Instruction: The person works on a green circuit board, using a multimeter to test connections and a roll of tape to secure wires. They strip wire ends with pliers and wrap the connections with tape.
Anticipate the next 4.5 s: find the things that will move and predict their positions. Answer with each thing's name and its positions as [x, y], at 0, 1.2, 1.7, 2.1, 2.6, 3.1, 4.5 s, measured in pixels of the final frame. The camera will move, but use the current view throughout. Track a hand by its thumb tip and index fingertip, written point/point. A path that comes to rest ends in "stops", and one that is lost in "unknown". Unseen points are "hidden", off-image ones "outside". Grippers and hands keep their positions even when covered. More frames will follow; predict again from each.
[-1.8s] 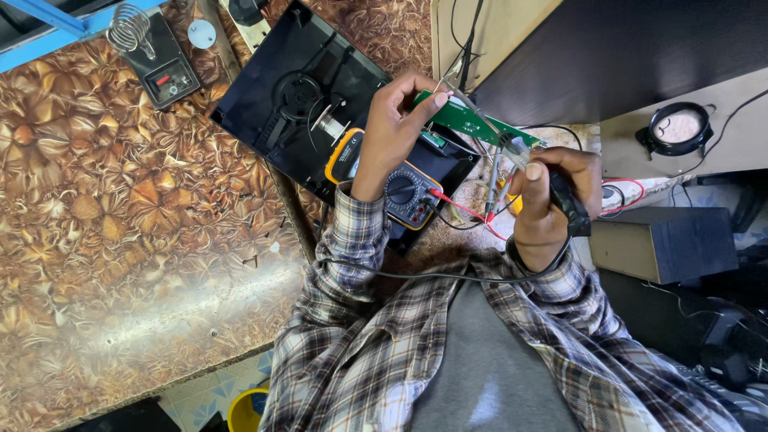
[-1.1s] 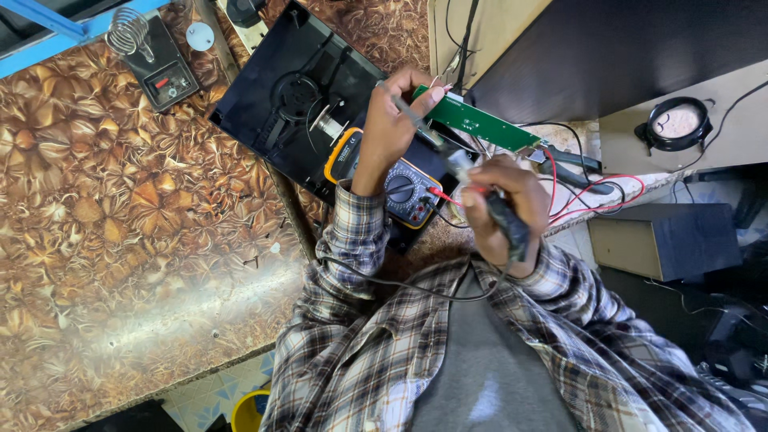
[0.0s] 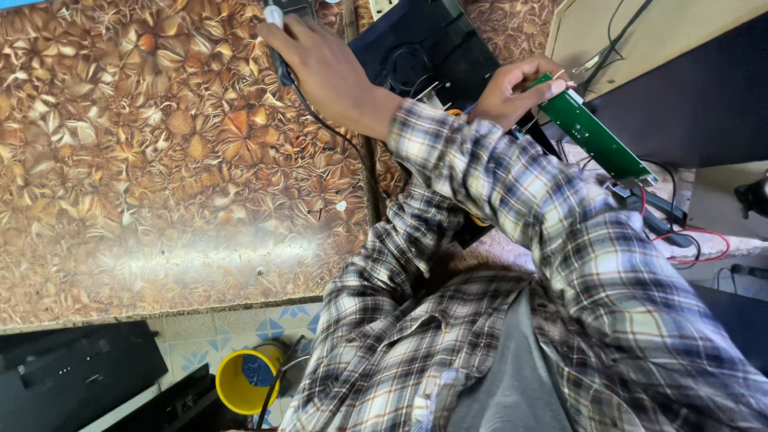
long green circuit board: [590, 130] [656, 114] [699, 125] [679, 129] [636, 100] [631, 76] [631, 76]
soldering iron: [277, 34] [288, 21] stops
roll of masking tape: hidden hidden hidden hidden hidden [554, 228] [602, 161]
left hand: [558, 86]/[567, 81] [592, 83]/[597, 75] [604, 96]/[601, 94] [606, 108]/[598, 109] [561, 107]/[563, 107] [549, 165]/[586, 146] [607, 202]/[608, 184]
right hand: [311, 54]/[260, 29] [532, 232]/[518, 222] [559, 242]/[551, 229] [578, 224]/[576, 223] [526, 226]/[541, 224] [566, 242]/[566, 241] [619, 193]/[631, 195]

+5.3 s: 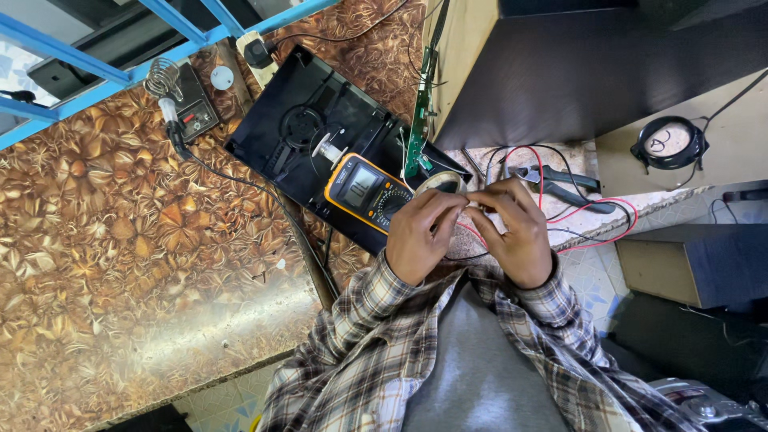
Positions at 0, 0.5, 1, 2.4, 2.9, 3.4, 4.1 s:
roll of masking tape: [442, 192] [456, 203] [469, 218] [455, 217] [460, 222] stops
left hand: [460, 206]/[471, 204] [481, 231]/[488, 230] [491, 255]/[501, 231] [444, 229]/[449, 221] [361, 190]/[356, 192] [361, 184]/[352, 178] [351, 175]/[346, 179]
right hand: [470, 205]/[468, 191] [539, 185]/[533, 184] [506, 189]/[514, 176] [470, 210]/[469, 215] [473, 203]/[472, 201] stops

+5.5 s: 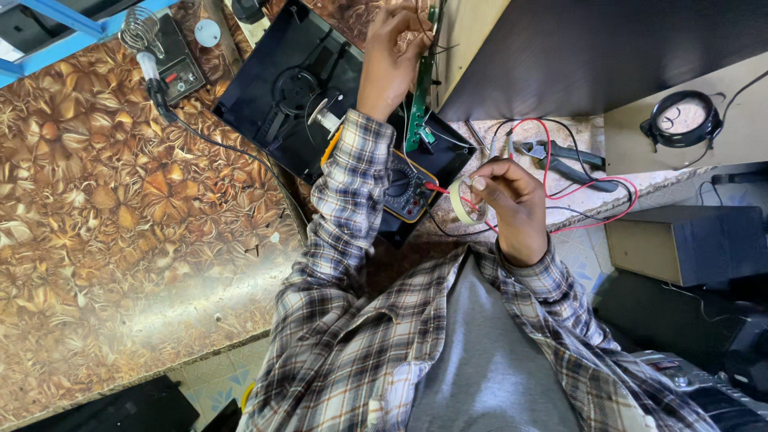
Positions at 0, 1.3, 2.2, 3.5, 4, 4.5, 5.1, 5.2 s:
long green circuit board: [422, 84] [427, 91] [437, 107] [424, 122] [418, 102] [427, 97] stops
left hand: [426, 37]/[426, 34] [438, 68]/[436, 72] [419, 50]/[424, 51] [412, 31]/[438, 46] [418, 37]/[435, 41] [407, 45]/[433, 38] [430, 47]/[421, 59] [433, 52]/[422, 57]
right hand: [476, 180]/[478, 177] [397, 141]/[402, 140] [438, 173]/[431, 166] [450, 166]/[447, 167] [431, 167]/[433, 165] [437, 161]/[437, 160] [438, 166]/[440, 166] [439, 166]/[438, 166]

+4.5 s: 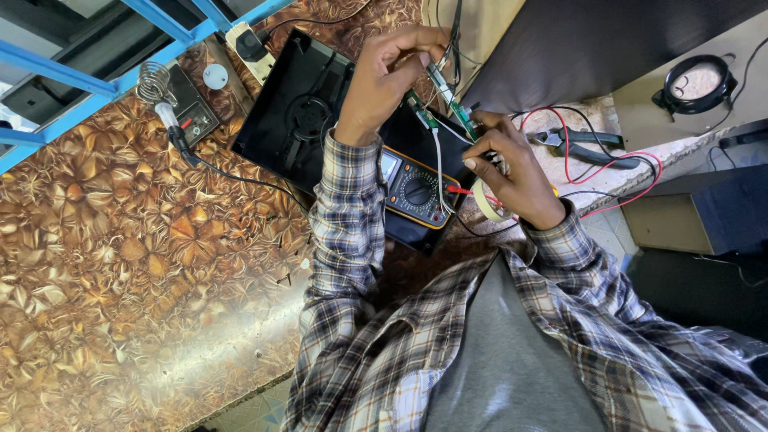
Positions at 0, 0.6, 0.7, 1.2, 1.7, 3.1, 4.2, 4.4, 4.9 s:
long green circuit board: [449, 98] [450, 103] [450, 104] [447, 108] [446, 126] stops
small green circuit board: [420, 110] [420, 110] [420, 110] [420, 110] [420, 110] [425, 164] [411, 126] [404, 126] [423, 126]
left hand: [424, 51]/[450, 40] [450, 48]/[441, 61] [454, 53]/[442, 60] [436, 37]/[444, 61] [436, 55]/[448, 51] [431, 76]/[434, 76] [437, 44]/[460, 65] [439, 50]/[450, 70] [450, 50]/[446, 77]
right hand: [466, 160]/[465, 158] [467, 164]/[469, 164] [468, 164]/[468, 164] [477, 165]/[476, 166] [481, 167]/[481, 165] [479, 161]/[478, 159] [474, 159]/[474, 158] [478, 158]/[477, 159] [480, 158]/[481, 158]

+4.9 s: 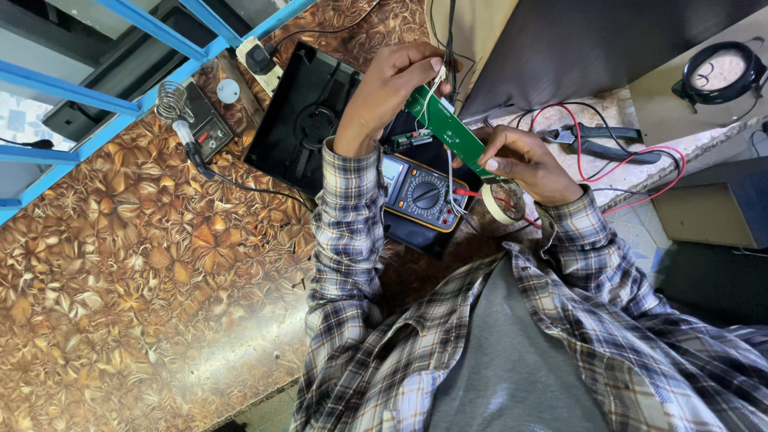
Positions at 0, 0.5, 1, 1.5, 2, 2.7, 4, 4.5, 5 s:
long green circuit board: [451, 130] [458, 137] [459, 126] [450, 103] [426, 105] [431, 101] [415, 99] [406, 96] [408, 97]
left hand: [445, 58]/[443, 85] [447, 74]/[443, 88] [426, 51]/[421, 67] [414, 53]/[416, 73] [420, 55]/[418, 80] [426, 59]/[433, 70] [419, 66]/[416, 61] [418, 62]/[417, 59] [393, 49]/[402, 56]
right hand: [483, 163]/[485, 163] [484, 164]/[485, 164] [493, 156]/[493, 158] [513, 127]/[516, 130] [440, 119]/[441, 124] [453, 107]/[453, 111] [435, 95]/[428, 95] [423, 87]/[420, 88] [424, 86]/[420, 86]

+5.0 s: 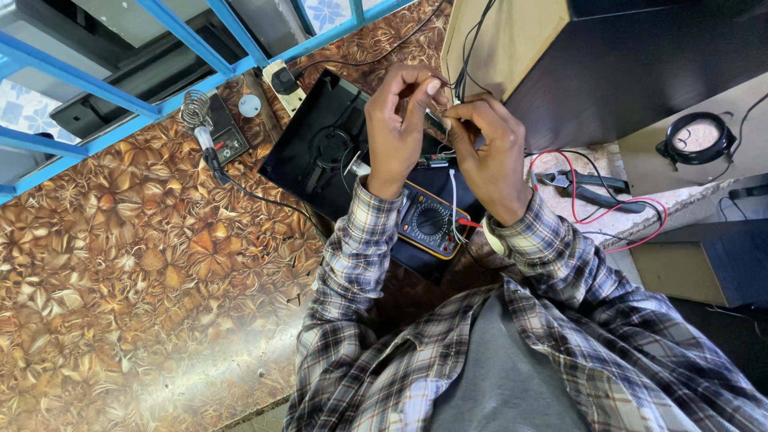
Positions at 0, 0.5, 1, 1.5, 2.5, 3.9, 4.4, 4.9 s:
long green circuit board: [437, 124] [436, 122] [436, 125] [436, 121] [423, 110] [426, 113] [419, 117] [418, 122]
left hand: [432, 81]/[437, 88] [434, 80]/[438, 82] [435, 83]/[437, 81] [436, 87]/[456, 87] [441, 75]/[448, 74] [427, 83]/[444, 84] [421, 86]/[434, 83] [422, 89]/[433, 86]
right hand: [450, 117]/[447, 116] [452, 118]/[447, 119] [450, 119]/[447, 119] [451, 122]/[452, 123] [436, 117]/[437, 114] [453, 109]/[444, 109] [452, 99]/[443, 91] [434, 85]/[427, 75]

